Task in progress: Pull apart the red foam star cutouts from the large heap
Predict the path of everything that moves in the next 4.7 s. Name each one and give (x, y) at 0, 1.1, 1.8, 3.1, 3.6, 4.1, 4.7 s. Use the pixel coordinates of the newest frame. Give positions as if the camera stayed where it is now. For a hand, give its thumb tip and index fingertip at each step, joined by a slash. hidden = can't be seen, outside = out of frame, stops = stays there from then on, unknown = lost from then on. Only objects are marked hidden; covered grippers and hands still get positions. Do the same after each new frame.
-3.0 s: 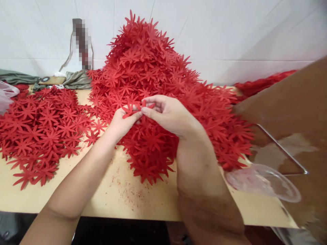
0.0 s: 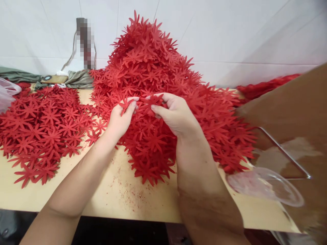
stack of red foam star cutouts: (143, 102) (133, 105) (146, 105) (139, 106) (141, 108) (132, 103) (140, 103)
left hand: (137, 102)/(140, 100) (141, 107)/(139, 105) (143, 114)/(138, 115) (137, 103)/(135, 105) (142, 104)/(138, 107) (131, 100)/(124, 101) (135, 98)/(128, 109)
right hand: (148, 106)/(147, 102) (142, 102)/(145, 107) (149, 99)/(154, 101) (136, 112)/(142, 112) (138, 107)/(145, 110) (148, 100)/(149, 97) (159, 87)/(152, 97)

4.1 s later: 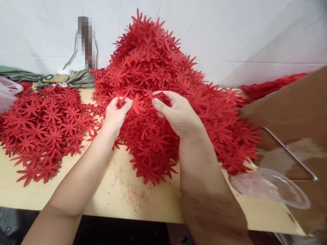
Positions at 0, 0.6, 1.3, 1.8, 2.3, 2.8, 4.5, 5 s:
stack of red foam star cutouts: (134, 103) (142, 103) (142, 102) (144, 103) (146, 103) (148, 104) (126, 92) (137, 102)
left hand: (133, 99)/(126, 101) (137, 97)/(130, 108) (140, 101)/(137, 101) (137, 102)/(133, 99) (138, 102)/(135, 100) (150, 108)/(148, 104) (128, 92)/(124, 94) (145, 102)/(138, 103)
right hand: (150, 99)/(151, 96) (162, 86)/(154, 96) (149, 96)/(148, 107) (165, 93)/(165, 90) (160, 102)/(161, 86) (144, 108)/(147, 85) (172, 87)/(177, 92) (145, 98)/(147, 96)

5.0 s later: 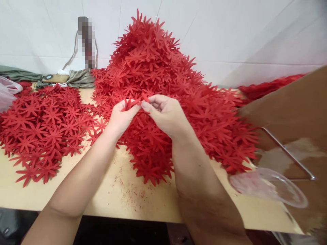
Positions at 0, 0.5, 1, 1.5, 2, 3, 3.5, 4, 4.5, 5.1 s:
stack of red foam star cutouts: (137, 102) (139, 104) (134, 103) (131, 106) (144, 103) (130, 99) (145, 107) hidden hidden hidden
left hand: (145, 102)/(139, 103) (145, 106)/(140, 99) (146, 104)/(141, 101) (130, 95)/(139, 98) (141, 106)/(138, 109) (127, 99)/(126, 98) (150, 103)/(137, 114) (144, 104)/(137, 101) (25, 70)/(29, 53) (51, 64)/(49, 55)
right hand: (145, 98)/(147, 96) (150, 97)/(150, 97) (174, 91)/(175, 89) (165, 97)/(165, 93) (134, 109)/(137, 108) (177, 96)/(178, 85) (135, 115)/(139, 115) (186, 96)/(200, 77) (98, 148)/(98, 136) (116, 122)/(122, 130)

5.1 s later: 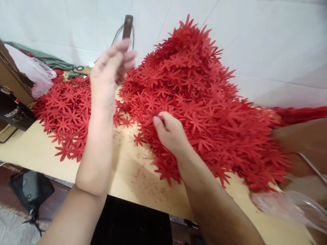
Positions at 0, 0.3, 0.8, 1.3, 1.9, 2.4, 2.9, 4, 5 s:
stack of red foam star cutouts: (155, 121) (182, 114) (190, 115) (196, 114) (179, 114) (183, 112) (191, 119) (185, 141) (179, 139)
left hand: (123, 53)/(130, 45) (188, 103)/(185, 103) (190, 115)/(186, 117) (192, 118)/(195, 112) (177, 111)/(177, 109) (184, 110)/(176, 115) (192, 127)/(187, 123) (187, 136)/(173, 140) (187, 137)/(172, 138)
right hand: (153, 118)/(157, 126) (175, 112)/(174, 118) (192, 112)/(185, 123) (193, 115)/(189, 114) (177, 116)/(180, 115) (189, 114)/(186, 111) (208, 112)/(195, 110) (198, 143)/(194, 139) (294, 210)/(288, 208)

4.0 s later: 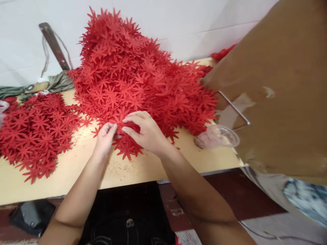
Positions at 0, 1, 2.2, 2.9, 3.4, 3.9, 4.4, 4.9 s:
stack of red foam star cutouts: (119, 127) (114, 127) (118, 127) (122, 135) (126, 132) (125, 131) (124, 130) (122, 138)
left hand: (119, 123)/(115, 129) (116, 125)/(113, 128) (120, 129)/(118, 123) (104, 122)/(105, 124) (106, 124)/(109, 121) (126, 134)/(126, 125) (130, 137)/(128, 126) (98, 120)/(103, 121)
right hand: (125, 126)/(124, 123) (218, 140)/(214, 140) (115, 126)/(122, 133) (114, 134)/(120, 140) (121, 131)/(125, 130) (120, 131)/(125, 133) (124, 121)/(130, 132) (113, 140)/(119, 141)

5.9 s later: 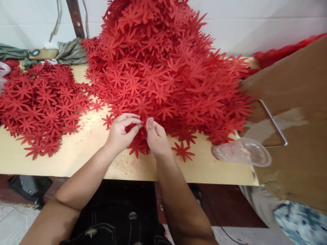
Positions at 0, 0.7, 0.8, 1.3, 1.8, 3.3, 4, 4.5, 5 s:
stack of red foam star cutouts: (144, 125) (148, 128) (151, 127) (146, 126) (144, 131) (156, 123) (144, 123) (150, 126) (149, 127)
left hand: (141, 125)/(143, 125) (117, 107)/(119, 111) (117, 107)/(120, 108) (144, 124)/(143, 124) (117, 105)/(115, 110) (123, 107)/(123, 124) (141, 121)/(140, 120) (118, 109)/(116, 103) (149, 130)/(146, 114)
right hand: (150, 117)/(148, 132) (142, 125)/(142, 128) (145, 123)/(146, 132) (147, 121)/(144, 134) (135, 130)/(138, 136) (147, 117)/(152, 119) (143, 121)/(142, 134) (143, 125)/(144, 123) (151, 117)/(149, 130)

